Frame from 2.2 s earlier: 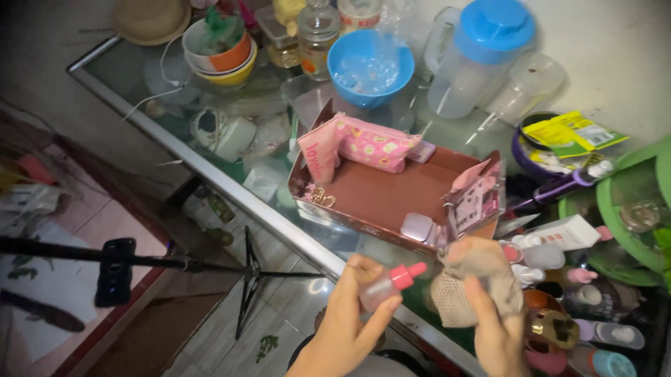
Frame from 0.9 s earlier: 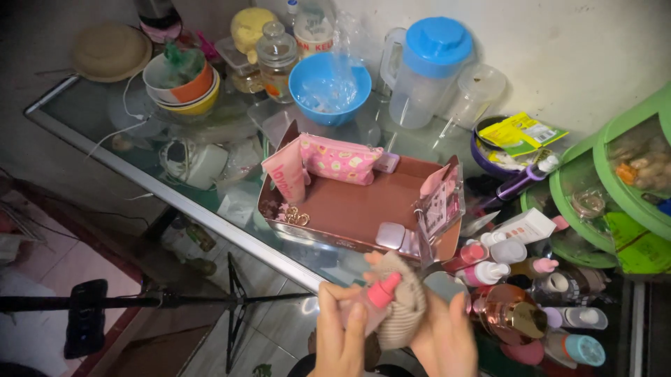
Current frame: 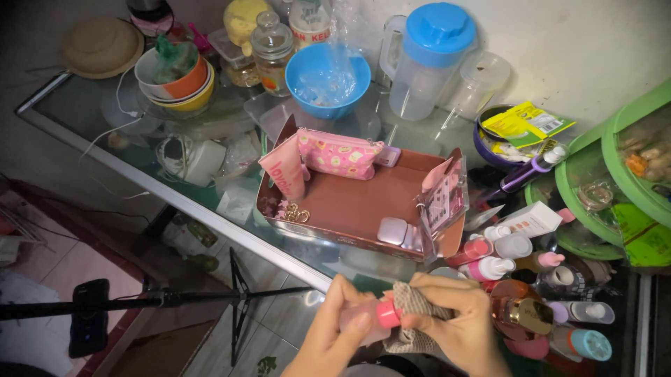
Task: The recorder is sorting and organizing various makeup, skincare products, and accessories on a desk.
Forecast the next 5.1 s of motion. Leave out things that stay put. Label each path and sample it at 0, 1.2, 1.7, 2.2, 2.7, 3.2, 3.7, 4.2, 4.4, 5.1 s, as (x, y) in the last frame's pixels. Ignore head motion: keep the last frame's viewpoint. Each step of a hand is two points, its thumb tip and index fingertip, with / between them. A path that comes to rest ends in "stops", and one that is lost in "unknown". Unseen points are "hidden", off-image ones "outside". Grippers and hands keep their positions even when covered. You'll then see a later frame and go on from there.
frosted bottle with pink dropper cap: (372, 318) (387, 331) (396, 345) (397, 349) (397, 347) (397, 361) (396, 366) outside outside (417, 371)
beige knitted cloth: (416, 319) (448, 356) (448, 371) (443, 375) (438, 372) outside outside outside outside (458, 337)
left hand: (369, 316)/(358, 309) (377, 350)/(383, 313) (415, 373)/(392, 334) (414, 376)/(393, 335) (415, 373)/(392, 335) outside/(396, 340) outside/(395, 342) (371, 367)/(400, 356) (370, 358)/(398, 358) (393, 347)/(414, 351)
right hand: (401, 315)/(399, 291) (418, 365)/(415, 348) (430, 356)/(438, 342) outside/(433, 354) (421, 373)/(428, 349) outside/(434, 358) outside/(438, 368) outside outside (460, 320)/(444, 304)

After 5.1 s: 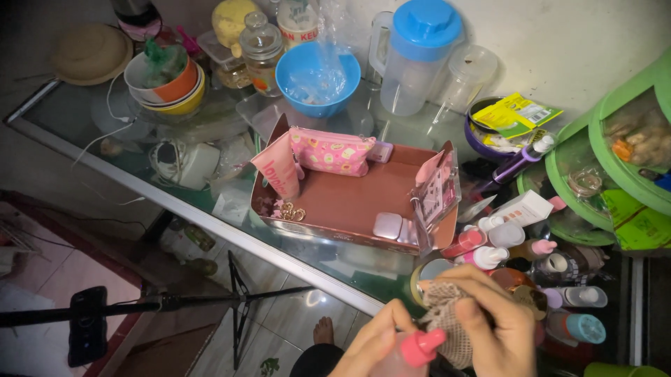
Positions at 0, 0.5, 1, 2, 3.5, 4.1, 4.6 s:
frosted bottle with pink dropper cap: (410, 354) (408, 326) (399, 318) (392, 296) (411, 324) (413, 290) (410, 287)
beige knitted cloth: (449, 319) (446, 299) (420, 299) (407, 291) (430, 298) (447, 282) (438, 277)
left hand: (386, 332)/(407, 336) (394, 317)/(401, 313) (390, 314)/(389, 307) (385, 303)/(385, 277) (405, 339)/(403, 304) (406, 302)/(392, 285) (409, 295)/(391, 291)
right hand: (450, 302)/(434, 288) (421, 304)/(412, 296) (484, 306)/(422, 286) (391, 298)/(403, 257) (415, 291)/(411, 304) (449, 269)/(416, 274) (420, 286)/(430, 257)

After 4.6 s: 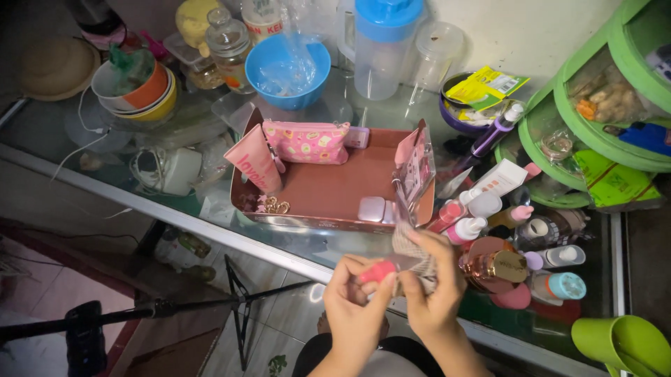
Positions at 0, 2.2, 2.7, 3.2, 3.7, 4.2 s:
frosted bottle with pink dropper cap: (390, 269) (470, 176) stops
beige knitted cloth: (416, 257) hidden hidden hidden (351, 249) (354, 251)
small plain pink tube: (405, 150) hidden (403, 140) (360, 205) (353, 242) (350, 240)
left hand: (392, 278)/(375, 275) (464, 79)/(475, 70) (407, 143)/(400, 135) (343, 196)/(365, 203) (333, 244)/(351, 227) (321, 242)/(354, 231)

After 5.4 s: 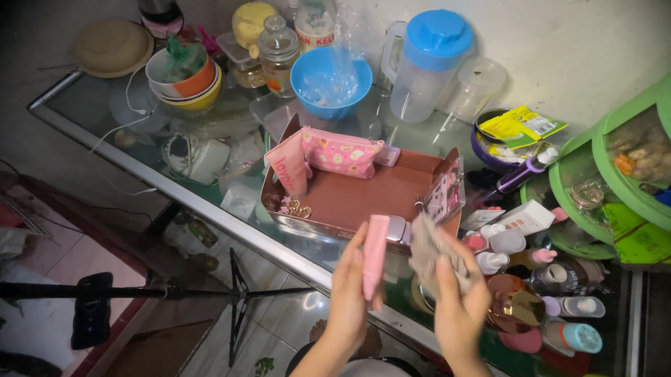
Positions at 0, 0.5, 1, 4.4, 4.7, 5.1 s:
beige knitted cloth: (434, 254) (385, 286) (346, 287) hidden (458, 249) (337, 245)
small plain pink tube: (374, 254) (368, 264) (344, 261) (469, 194) stops
pink false eyelash pack: (443, 195) (443, 195) (443, 195) (416, 170) (352, 202) (342, 246)
left hand: (359, 251)/(375, 237) (354, 256)/(373, 256) (311, 263)/(348, 258) (412, 166)/(426, 157) (312, 196)/(320, 169) (289, 236)/(318, 212)
right hand: (431, 265)/(429, 241) (387, 295)/(383, 268) (350, 304)/(338, 278) unknown

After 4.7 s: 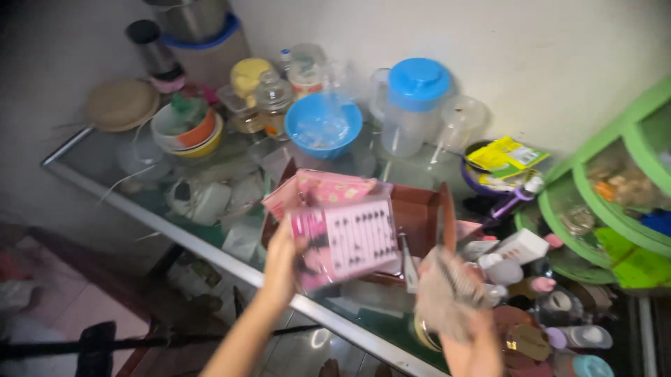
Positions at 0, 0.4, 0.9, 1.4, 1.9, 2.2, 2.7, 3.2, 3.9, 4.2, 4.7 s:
beige knitted cloth: (448, 293) (326, 293) (308, 304) (311, 343) outside (374, 309) (368, 287) (358, 311) (381, 278) (364, 332) (431, 315)
pink false eyelash pack: (344, 243) (321, 294) (353, 297) (352, 304) (333, 293) (347, 309) (339, 323) (332, 319) (334, 333) (328, 303) (350, 331)
left hand: (302, 241)/(310, 213) (278, 284)/(309, 256) (290, 299)/(329, 272) (286, 295)/(332, 275) (261, 288)/(305, 267) (320, 305)/(336, 283) (315, 311)/(338, 301) (305, 308)/(327, 297) (312, 321)/(328, 309) (284, 300)/(305, 287) (305, 326)/(331, 312)
right hand: (441, 365)/(472, 318) (333, 310)/(315, 278) (317, 333)/(307, 294) (327, 364)/(303, 327) outside (364, 330)/(363, 297) (376, 303)/(358, 283) (380, 322)/(353, 311) (400, 293)/(376, 274) (396, 318)/(397, 293) (442, 302)/(418, 281)

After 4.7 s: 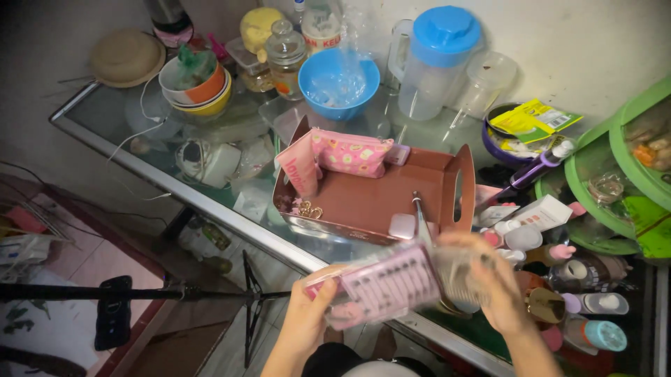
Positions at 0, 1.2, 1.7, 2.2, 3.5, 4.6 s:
beige knitted cloth: (459, 274) (373, 248) (367, 334) (370, 280) (389, 347) (389, 266)
pink false eyelash pack: (377, 286) (371, 294) (359, 279) (381, 302) (372, 284) (371, 297)
left hand: (332, 280)/(355, 269) (352, 268)/(395, 267) (318, 249)/(360, 220) (340, 265)/(377, 233) (329, 249)/(360, 222) (356, 270)/(376, 249)
right hand: (472, 262)/(446, 242) (369, 263)/(374, 227) (374, 349)/(349, 325) (366, 308)/(361, 261) (414, 366)/(374, 342) (384, 299)/(382, 252)

